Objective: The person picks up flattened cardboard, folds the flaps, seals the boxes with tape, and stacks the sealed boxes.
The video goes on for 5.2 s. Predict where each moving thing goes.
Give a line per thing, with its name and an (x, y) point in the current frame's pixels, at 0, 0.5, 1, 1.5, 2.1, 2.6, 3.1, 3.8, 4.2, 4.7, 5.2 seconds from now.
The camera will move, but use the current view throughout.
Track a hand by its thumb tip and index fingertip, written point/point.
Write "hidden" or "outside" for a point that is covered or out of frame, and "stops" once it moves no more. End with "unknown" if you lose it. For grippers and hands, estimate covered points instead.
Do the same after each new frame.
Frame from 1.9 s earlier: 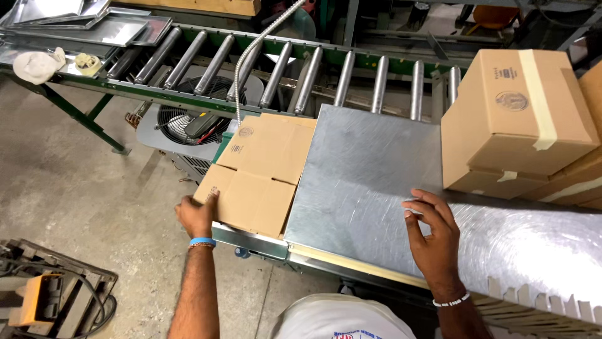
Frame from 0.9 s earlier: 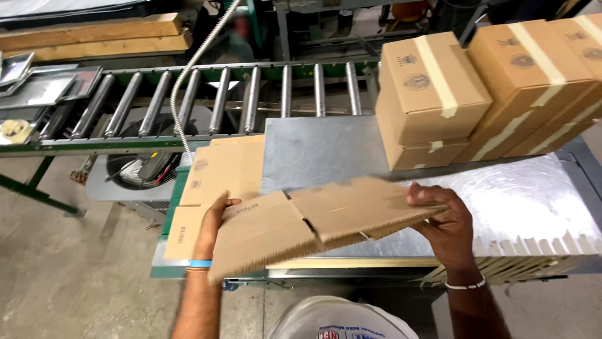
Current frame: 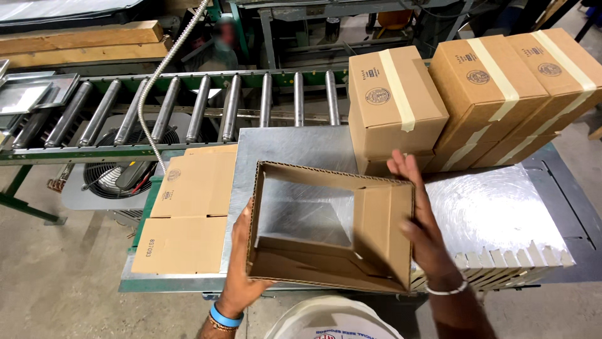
small brown cardboard box: (331, 229) (331, 219) (332, 219) (333, 216) (335, 202) (335, 201) (336, 201) (334, 202) (333, 205) (330, 201) (330, 201)
strip of masking tape: (419, 279) (419, 279) (419, 279) (419, 279) (422, 267) (420, 270) (423, 270) (427, 275) (421, 280) (416, 305) outside
left hand: (278, 276)/(247, 211) (298, 273)/(292, 224) (305, 244)/(259, 197) (317, 238)/(315, 207) (328, 247)/(314, 194) (329, 244)/(311, 195) (329, 246)/(312, 195) (327, 244)/(312, 194) (326, 243)/(312, 193) (322, 239)/(308, 193) (324, 239)/(308, 192)
right hand: (402, 225)/(406, 159) (388, 193)/(355, 201) (368, 225)/(403, 165) (378, 220)/(370, 195) (429, 257)/(423, 244) (426, 257)/(421, 252) (426, 253)/(424, 253) (426, 259)/(427, 264) (430, 267)/(427, 261) (441, 310)/(436, 308) (425, 326)/(418, 325)

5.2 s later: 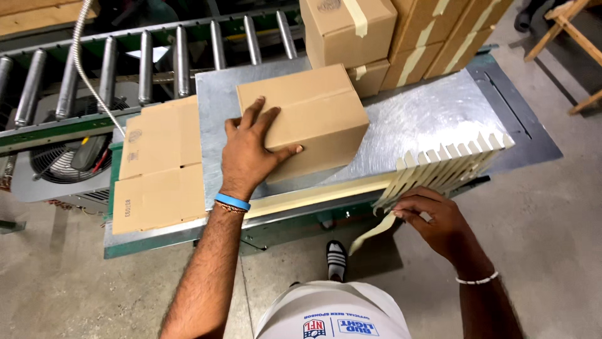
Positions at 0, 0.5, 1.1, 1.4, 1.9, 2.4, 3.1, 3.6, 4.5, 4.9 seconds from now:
strip of masking tape: (374, 231) (334, 169) (318, 107) (317, 89) (306, 99) (273, 100) (283, 105) (290, 107) (307, 96) (305, 101)
left hand: (301, 153)/(278, 111) (302, 152)/(281, 108) (300, 143)/(290, 113) (328, 120)/(298, 96) (285, 132)/(285, 116) (222, 123)/(216, 122) (235, 124)/(235, 127) (239, 128)/(241, 138) (270, 129)/(261, 103) (270, 132)/(261, 106)
right hand: (399, 207)/(393, 208) (349, 133)/(347, 121) (325, 95)/(320, 56) (316, 103)/(319, 52) (319, 93)/(336, 53) (328, 88)/(345, 55) (336, 89)/(344, 61) (335, 89)/(343, 61) (369, 79)/(378, 80) (366, 88)/(371, 91)

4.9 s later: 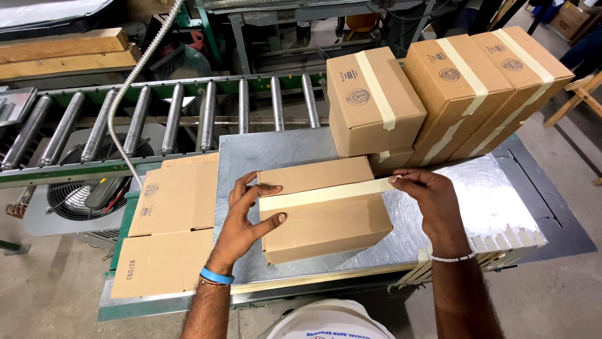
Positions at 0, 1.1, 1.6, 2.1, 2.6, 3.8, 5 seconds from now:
small brown cardboard box: (323, 208) (313, 207) (316, 206) (315, 205) (315, 208) (300, 233) (303, 222)
strip of masking tape: (326, 193) (312, 194) (318, 195) (315, 193) (312, 197) hidden hidden
left hand: (287, 220)/(281, 191) (395, 233)/(368, 183) (299, 223)/(266, 188) (306, 222)/(257, 187) (284, 217)/(268, 209) (192, 256)/(228, 240) (277, 256)/(281, 229)
right hand: (390, 179)/(395, 181) (371, 192)/(372, 192) (371, 193)/(371, 193) (366, 202)/(357, 200) (388, 186)/(366, 185) (392, 219)/(364, 197) (345, 241)/(345, 206)

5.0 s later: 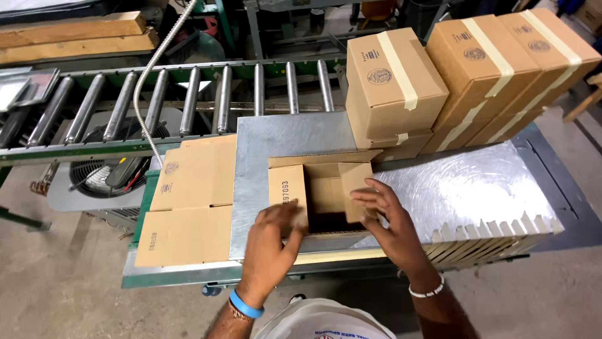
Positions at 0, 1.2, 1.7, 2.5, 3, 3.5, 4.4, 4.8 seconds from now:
strip of masking tape: (417, 262) (417, 262) (429, 249) (433, 257) (430, 254) (434, 261) (371, 271) (329, 201)
left hand: (299, 229)/(302, 205) (335, 223)/(312, 183) (334, 224)/(310, 184) (332, 222)/(310, 183) (332, 221)/(309, 183) (332, 221)/(309, 183) (331, 219)/(311, 183) (315, 207)/(315, 186)
right hand: (364, 218)/(365, 184) (416, 192)/(414, 179) (437, 230)/(434, 220) (443, 239)/(443, 238) (440, 245)/(441, 239) (449, 252)/(443, 246) (374, 241)/(373, 244) (344, 160)/(339, 156)

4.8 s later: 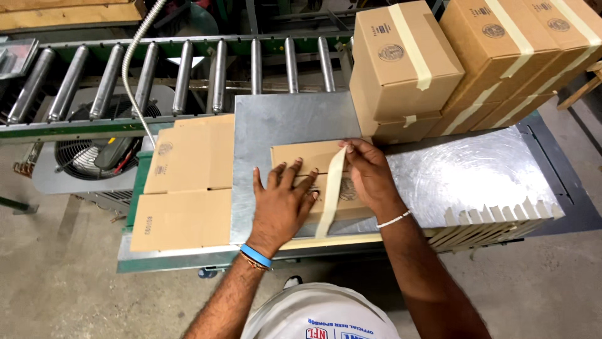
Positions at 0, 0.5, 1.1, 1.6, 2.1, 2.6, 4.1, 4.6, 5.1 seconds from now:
strip of masking tape: (332, 191) (337, 173) (311, 168) (308, 165) (315, 168) (314, 166) (327, 173) stops
left hand: (317, 196)/(316, 175) (364, 197)/(329, 153) (276, 189)/(277, 183) (267, 176)/(266, 177) (275, 177)/(273, 179) (288, 181)/(282, 158) (299, 192)/(296, 162) (377, 200)/(373, 170) (303, 195)/(273, 172)
right hand: (347, 148)/(342, 143) (348, 148)/(357, 136) (349, 152)/(367, 137) (354, 151)/(369, 136) (360, 156)/(368, 143) (359, 155)/(367, 142) (373, 169)/(378, 170) (371, 167)/(376, 168) (368, 166)/(374, 169)

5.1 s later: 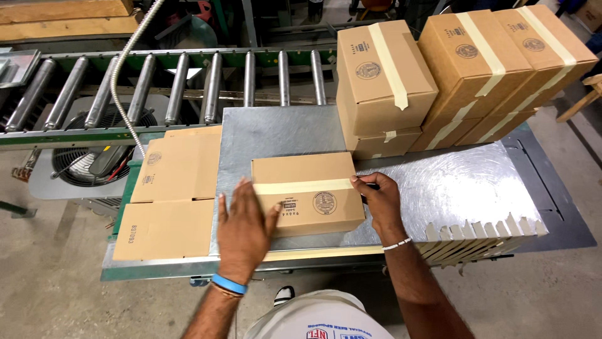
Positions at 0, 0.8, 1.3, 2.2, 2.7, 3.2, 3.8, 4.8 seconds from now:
small brown cardboard box: (307, 194) (303, 188) (282, 173) (316, 116) stops
flattened brown cardboard box: (173, 196) (173, 196) (173, 196) (173, 196) (173, 196) (167, 196) (106, 214) (314, 230)
strip of masking tape: (305, 186) (303, 179) (282, 162) (316, 108) stops
left hand: (284, 206)/(256, 183) (268, 186)/(253, 167) (277, 180)/(242, 164) (300, 124)/(289, 101) (168, 200)/(145, 203) (122, 236)/(116, 247) (24, 265)/(13, 263) (160, 261)/(213, 199)
right hand: (353, 178)/(359, 181) (360, 179)/(358, 182) (333, 201)/(338, 199) (386, 222)/(390, 220) (354, 209)/(357, 207) (325, 209)/(328, 208) (312, 211)/(316, 206) (397, 233)/(416, 208)

